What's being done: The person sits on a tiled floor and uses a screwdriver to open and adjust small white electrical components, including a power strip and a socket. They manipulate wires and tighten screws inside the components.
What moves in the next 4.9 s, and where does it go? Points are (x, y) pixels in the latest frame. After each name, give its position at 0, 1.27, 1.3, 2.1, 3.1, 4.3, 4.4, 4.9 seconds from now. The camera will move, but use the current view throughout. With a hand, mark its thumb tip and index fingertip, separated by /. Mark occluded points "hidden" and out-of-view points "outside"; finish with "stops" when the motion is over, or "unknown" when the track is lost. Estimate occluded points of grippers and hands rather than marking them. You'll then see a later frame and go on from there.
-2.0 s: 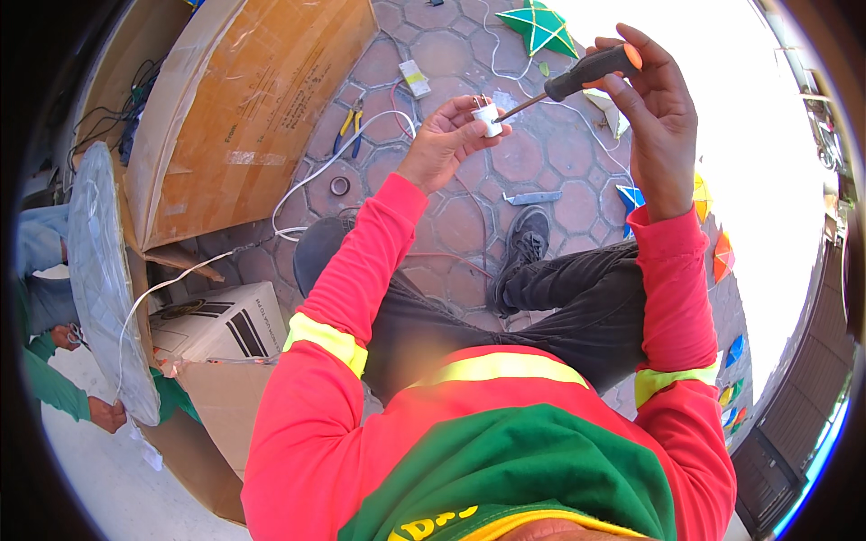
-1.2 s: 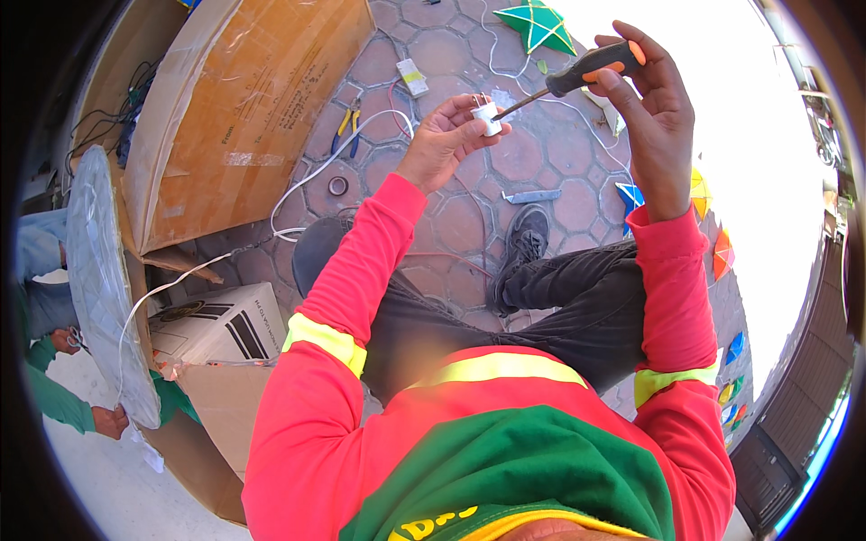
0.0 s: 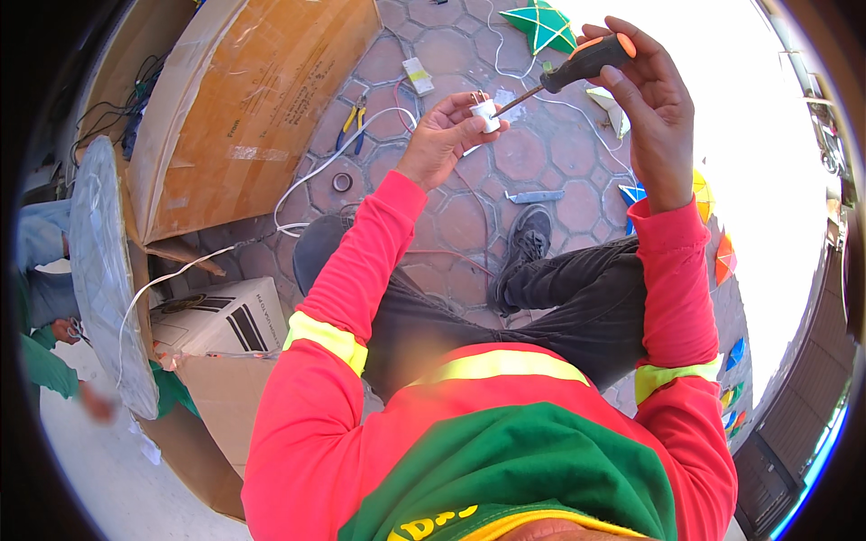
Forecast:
black and orange screwdriver: (562, 77) (518, 168) (518, 170) (474, 176) (484, 175) (495, 181) stops
white plug body with metal prongs: (484, 115) (475, 96) (475, 97) (446, 105) (469, 106) (479, 114) stops
white plug cover half: (487, 119) (477, 102) (476, 103) (447, 111) (470, 111) (488, 118) stops
left hand: (481, 120)/(484, 97) (478, 111)/(471, 82) (479, 113)/(472, 83) (445, 121)/(441, 96) (468, 122)/(467, 98) (471, 128)/(474, 104) stops
right hand: (603, 71)/(608, 25) (486, 104)/(486, 106) (487, 104)/(486, 106) (456, 112)/(449, 116) (476, 115)/(469, 116) (483, 122)/(478, 123) stops

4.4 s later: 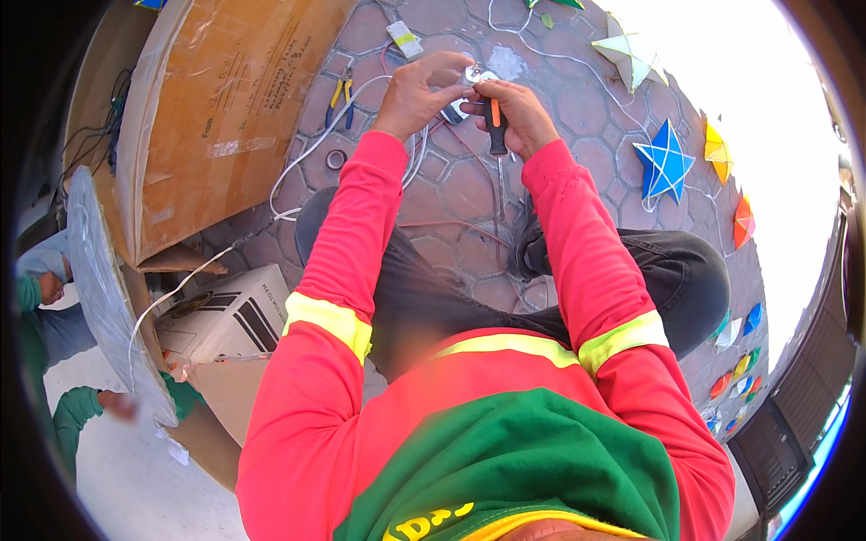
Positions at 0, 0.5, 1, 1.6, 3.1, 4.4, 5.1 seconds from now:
white plug body with metal prongs: (475, 73) (475, 77) (474, 77) (479, 77) (482, 82) (471, 79) (444, 68)
white plug cover half: (484, 77) (486, 81) (485, 80) (488, 81) (490, 83) (483, 80) (442, 74)
left hand: (467, 90)/(467, 64) (466, 93)/(468, 67) (467, 92)/(468, 66) (468, 93)/(471, 67) (470, 97)/(473, 72) (466, 95)/(467, 70) (446, 73)/(441, 57)
right hand: (480, 83)/(475, 84) (480, 85)/(474, 86) (481, 85)/(473, 85) (484, 85)/(475, 85) (482, 89)/(474, 91) (477, 88)/(471, 88) (466, 151)/(467, 151)

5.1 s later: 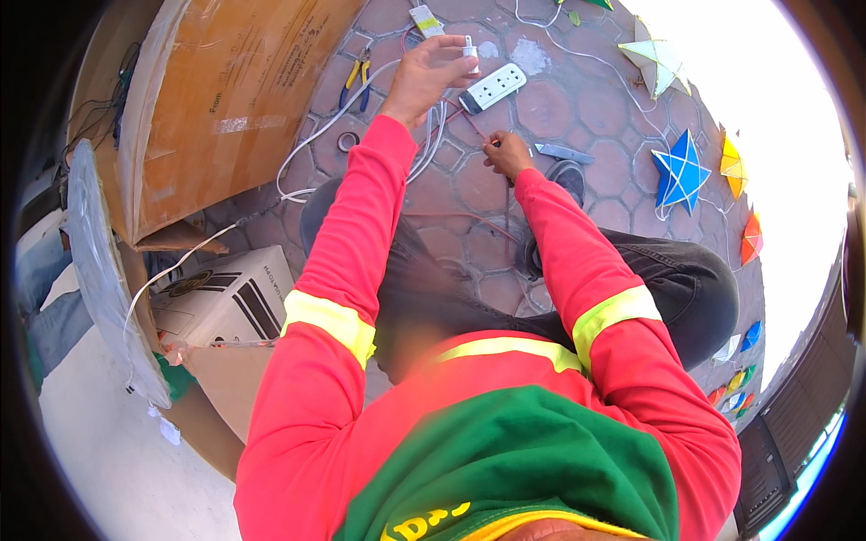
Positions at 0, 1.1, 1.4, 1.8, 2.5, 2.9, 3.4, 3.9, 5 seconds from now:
black and orange screwdriver: hidden (522, 116) (520, 121) (520, 132) (532, 161) (576, 325) (704, 132) (660, 3) (565, 15)
white plug body with metal prongs: (470, 55) (479, 55) (477, 65) (471, 66) (425, 32) (403, 17) (444, 9) (442, 12) (423, 6)
white plug cover half: (471, 61) (484, 57) (491, 58) (504, 76) (485, 160) stops
left hand: (472, 61)/(467, 44) (482, 73)/(475, 49) (480, 76)/(479, 53) (466, 69)/(473, 52) (425, 38)/(427, 25) (398, 18)/(400, 8) (429, 7)/outside (439, 22)/outside (440, 15)/outside
right hand: (483, 142)/(484, 143) (479, 64)/(479, 55) (492, 66)/(483, 63) (512, 76)/(499, 72) (485, 119)/(491, 122) (383, 500)/(303, 457) (633, 144)/(633, 71) outside (606, 35)/(578, 14)

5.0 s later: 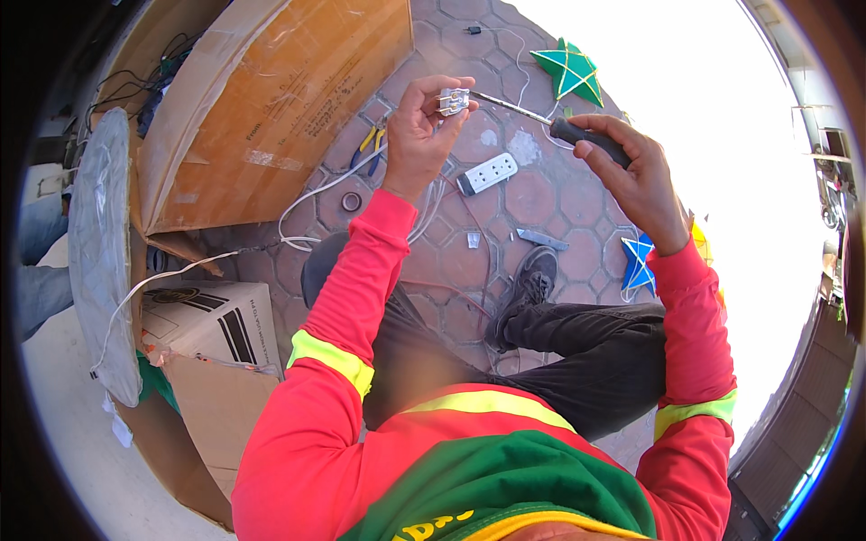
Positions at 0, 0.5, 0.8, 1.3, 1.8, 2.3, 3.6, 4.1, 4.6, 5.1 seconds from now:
black and orange screwdriver: (562, 130) (560, 128) (560, 130) (565, 140) (571, 140) (568, 140) (569, 140) (576, 145) (583, 151) (588, 159)
white plug body with metal prongs: (453, 101) (453, 101) (457, 104) (466, 114) (468, 113) (469, 110) (471, 106) (474, 109) (480, 113) (484, 118)
left hand: (465, 112)/(455, 83) (465, 112)/(454, 84) (467, 115)/(461, 88) (474, 128)/(473, 98) (477, 126)/(478, 98) (477, 121)/(476, 93) (478, 120)/(478, 83) (481, 127)/(485, 90) (486, 132)/(491, 94) (489, 135)/(495, 96)
right hand: (589, 148)/(571, 130) (592, 148)/(569, 131) (580, 149)/(571, 121) (581, 162)/(569, 130) (597, 138)/(579, 130) (591, 142)/(572, 133) (588, 158)/(578, 133) (593, 156)/(581, 138) (597, 160)/(588, 139) (603, 167)/(588, 141)

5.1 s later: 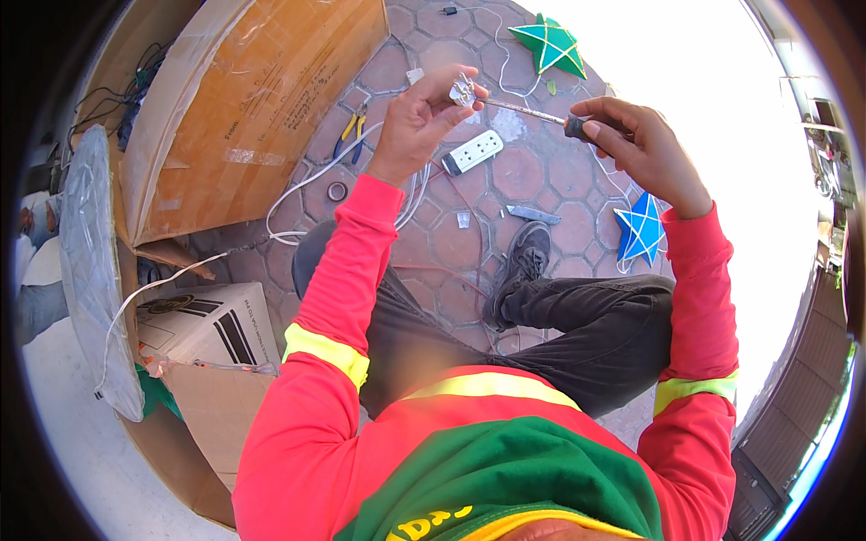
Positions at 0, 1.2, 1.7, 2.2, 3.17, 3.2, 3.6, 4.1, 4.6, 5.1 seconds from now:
black and orange screwdriver: (574, 127) (573, 114) (570, 116) (570, 112) (567, 108) (566, 108) (561, 113) (561, 113) (560, 115) (562, 125)
white plug body with metal prongs: (463, 93) (461, 94) (462, 94) (461, 92) (456, 93) (456, 92) (445, 85) (453, 84) stops
left hand: (469, 110)/(473, 71) (471, 107)/(469, 74) (472, 111)/(472, 78) (471, 110)/(472, 76) (466, 110)/(464, 74) (465, 108)/(461, 73) (457, 99)/(449, 66) (464, 101)/(458, 65) (466, 104)/(464, 67) (463, 107)/(465, 69)

